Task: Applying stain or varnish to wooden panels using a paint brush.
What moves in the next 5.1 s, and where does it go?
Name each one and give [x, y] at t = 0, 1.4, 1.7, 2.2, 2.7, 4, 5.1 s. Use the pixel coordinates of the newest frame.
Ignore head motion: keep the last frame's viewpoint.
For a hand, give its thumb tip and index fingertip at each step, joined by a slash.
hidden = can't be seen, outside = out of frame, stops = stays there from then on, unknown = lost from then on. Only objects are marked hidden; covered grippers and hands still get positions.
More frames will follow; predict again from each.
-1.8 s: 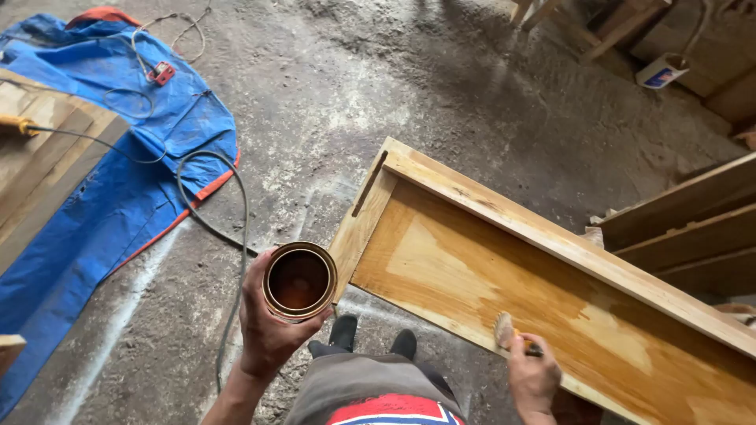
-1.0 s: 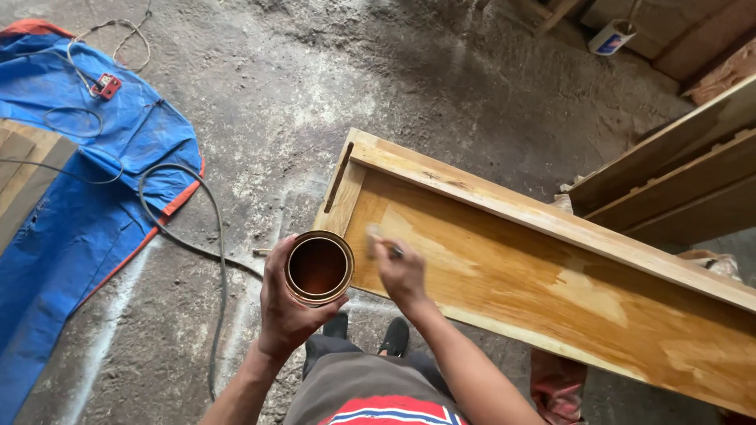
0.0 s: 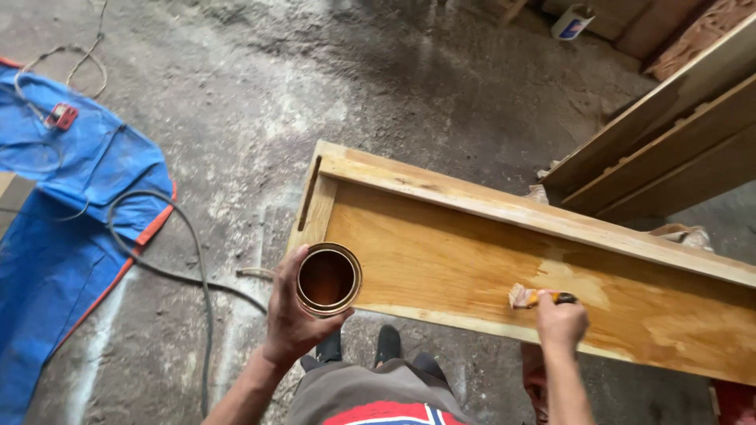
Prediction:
open yellow-green varnish can: [327, 279] [546, 296] [555, 291] [559, 290] [555, 288] [565, 291] outside
paint brush with orange-black handle: [539, 297] [611, 317] [576, 291] [538, 258] [561, 242] [677, 353] [398, 315]
left hand: [346, 308]/[300, 249] [552, 325]/[539, 263] [561, 319]/[547, 263] [567, 317]/[545, 265] [566, 313]/[539, 264] [572, 307]/[561, 266] outside
right hand: [546, 291]/[548, 301] [605, 311]/[602, 316] [582, 289]/[577, 291] [550, 257]/[544, 253] [563, 237]/[557, 246] [677, 359]/[678, 355] [391, 320]/[394, 309]

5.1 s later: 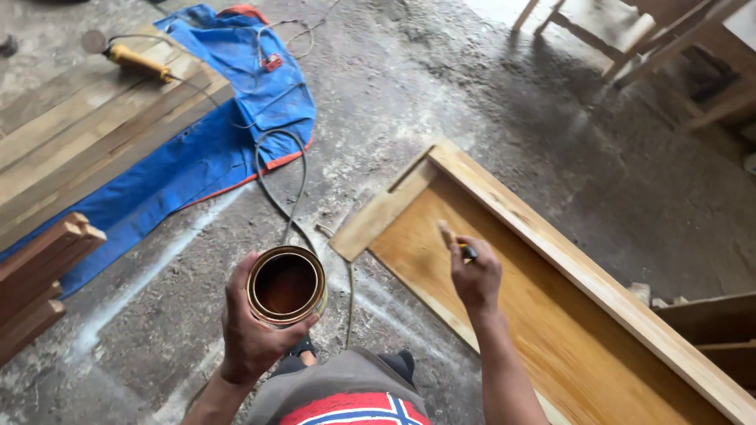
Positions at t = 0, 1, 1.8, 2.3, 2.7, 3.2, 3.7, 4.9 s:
open yellow-green varnish can: [286, 286] [60, 168] outside outside outside outside outside outside
paint brush with orange-black handle: [456, 243] [374, 220] [370, 121] [343, 129] [336, 113] [355, 142] [338, 169] [371, 99]
left hand: [314, 316]/[251, 256] [97, 200]/[1, 136] [74, 12]/outside outside outside outside outside outside
right hand: [448, 244]/[454, 238] [374, 221]/[380, 219] [376, 112]/[381, 117] [326, 127]/[326, 135] [314, 119]/[322, 118] [337, 139]/[337, 145] [317, 168]/[320, 174] [344, 100]/[349, 104]

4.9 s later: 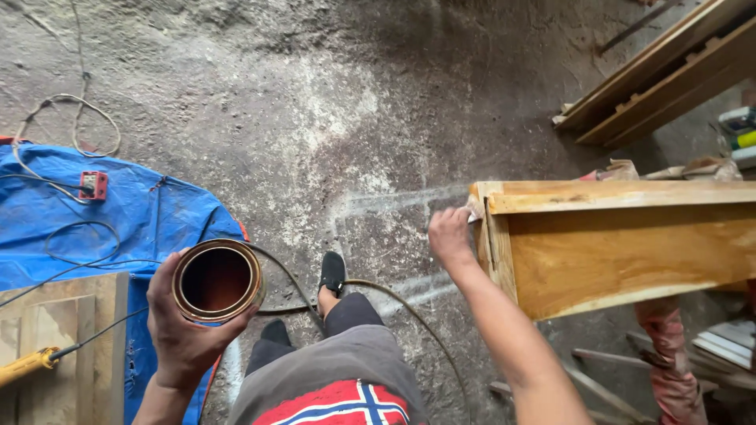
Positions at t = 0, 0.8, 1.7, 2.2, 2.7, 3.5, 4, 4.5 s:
open yellow-green varnish can: [219, 281] [231, 275] [262, 240] [359, 149] outside outside [743, 36] outside
paint brush with orange-black handle: [469, 213] [488, 348] [507, 348] [570, 335] [666, 164] [672, 181] outside outside
left hand: [252, 308]/[173, 257] [263, 304]/[192, 247] [281, 275]/[226, 202] [372, 193]/[338, 107] [514, 9]/outside outside [720, 42]/outside outside
right hand: [438, 224]/[442, 223] [459, 368]/[461, 363] [500, 346]/[506, 344] [578, 331]/[577, 336] [673, 167]/[669, 170] [681, 183]/[677, 188] outside outside

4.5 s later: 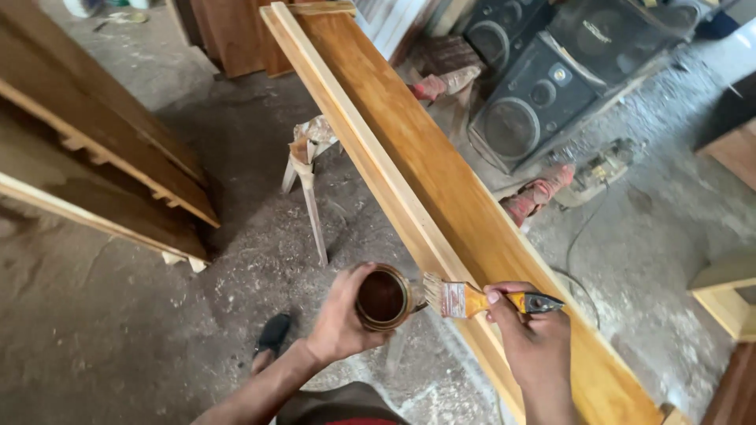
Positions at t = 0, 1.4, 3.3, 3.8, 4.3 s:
open yellow-green varnish can: [383, 297] [383, 196] [427, 192] [412, 195] [399, 198]
paint brush with orange-black handle: [487, 301] [468, 359] outside outside outside
left hand: [387, 336]/[370, 264] [378, 224]/[388, 168] [427, 195]/[436, 148] unknown
right hand: [493, 296]/[492, 292] [485, 374]/[481, 368] outside outside outside

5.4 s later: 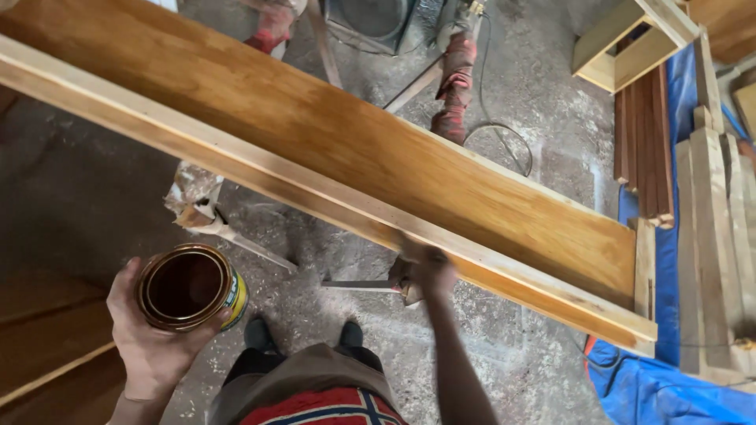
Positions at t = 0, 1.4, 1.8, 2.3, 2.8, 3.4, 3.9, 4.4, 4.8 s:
open yellow-green varnish can: [190, 289] [140, 310] [146, 311] [127, 336] [35, 303] outside outside outside outside
paint brush with orange-black handle: [416, 250] [462, 287] [426, 284] [275, 194] [275, 185] [274, 177] [325, 195] [171, 141] [254, 173]
left hand: [223, 313]/[133, 265] [181, 327]/[81, 296] [191, 327]/[83, 301] [176, 348]/[61, 334] [93, 318]/outside [53, 311]/outside [44, 258]/outside [27, 204]/outside outside
right hand: [430, 252]/[430, 253] [454, 315]/[456, 314] [425, 289]/[429, 294] [270, 192]/[273, 190] [363, 186]/[366, 194] [278, 173]/[283, 174] [324, 190]/[332, 193] [157, 141]/[164, 144] [261, 175]/[261, 171]

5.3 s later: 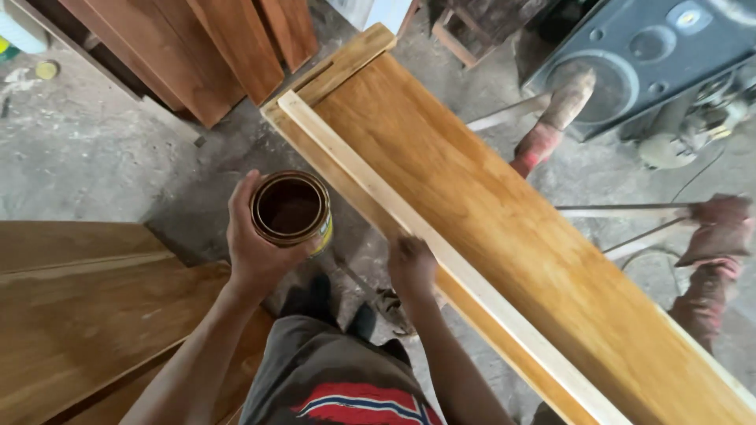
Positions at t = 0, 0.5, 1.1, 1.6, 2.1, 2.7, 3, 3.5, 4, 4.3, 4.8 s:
open yellow-green varnish can: [291, 211] [218, 148] [171, 80] [156, 74] [148, 63] [181, 68] [221, 72] [306, 93] [338, 122] [349, 154] [381, 169]
paint brush with orange-black handle: [402, 241] [409, 245] [336, 154] [299, 149] [320, 167] [346, 189] [374, 226] [407, 360] [407, 360] [371, 319] [425, 365]
left hand: [315, 236]/[251, 176] [246, 173]/[175, 110] [201, 113]/[132, 46] [189, 105]/[115, 39] [179, 98]/[107, 31] [205, 103]/[148, 27] [234, 105]/[194, 21] [298, 123]/[300, 30] [321, 139]/[352, 57] [334, 167]/[369, 89] [369, 183]/[400, 107]
right hand: [395, 241]/[399, 242] [406, 245]/[411, 242] [331, 151]/[337, 156] [298, 168]/[295, 161] [281, 199]/[283, 186] [334, 204]/[340, 192] [377, 227]/[381, 231] [412, 364]/[412, 366] [407, 359]/[406, 355] [372, 327]/[376, 324] [420, 370]/[423, 367]

